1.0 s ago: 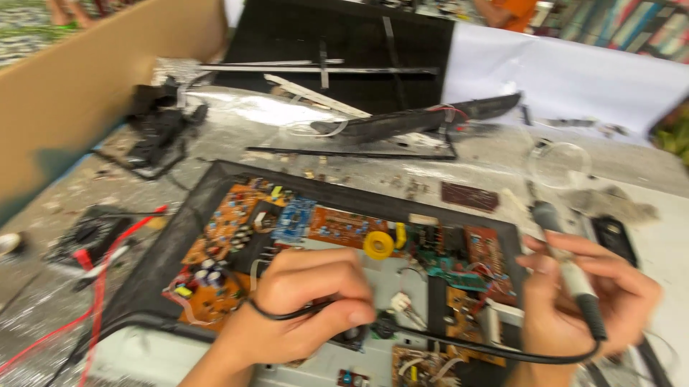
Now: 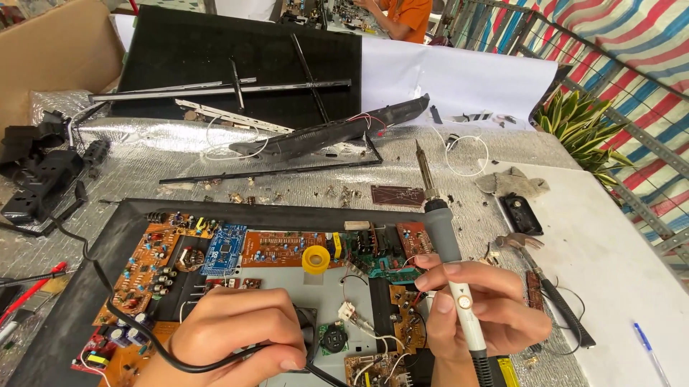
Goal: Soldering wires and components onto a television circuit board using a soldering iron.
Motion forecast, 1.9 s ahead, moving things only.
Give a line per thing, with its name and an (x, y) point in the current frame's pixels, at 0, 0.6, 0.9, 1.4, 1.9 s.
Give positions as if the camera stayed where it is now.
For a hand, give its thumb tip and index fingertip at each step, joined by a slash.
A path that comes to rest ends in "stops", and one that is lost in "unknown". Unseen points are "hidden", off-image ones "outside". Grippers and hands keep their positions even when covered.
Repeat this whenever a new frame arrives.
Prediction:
white and gray soldering iron with black cord: (454, 274) (479, 245) (442, 231) (409, 238) (409, 237)
left hand: (306, 351)/(297, 354) (290, 317)/(288, 325) (267, 295)/(290, 300) (288, 276)/(311, 292) (287, 278)/(308, 302)
right hand: (448, 296)/(487, 306) (456, 238)/(476, 229) (440, 231)/(444, 228) (409, 239)/(404, 243) (413, 246)/(416, 250)

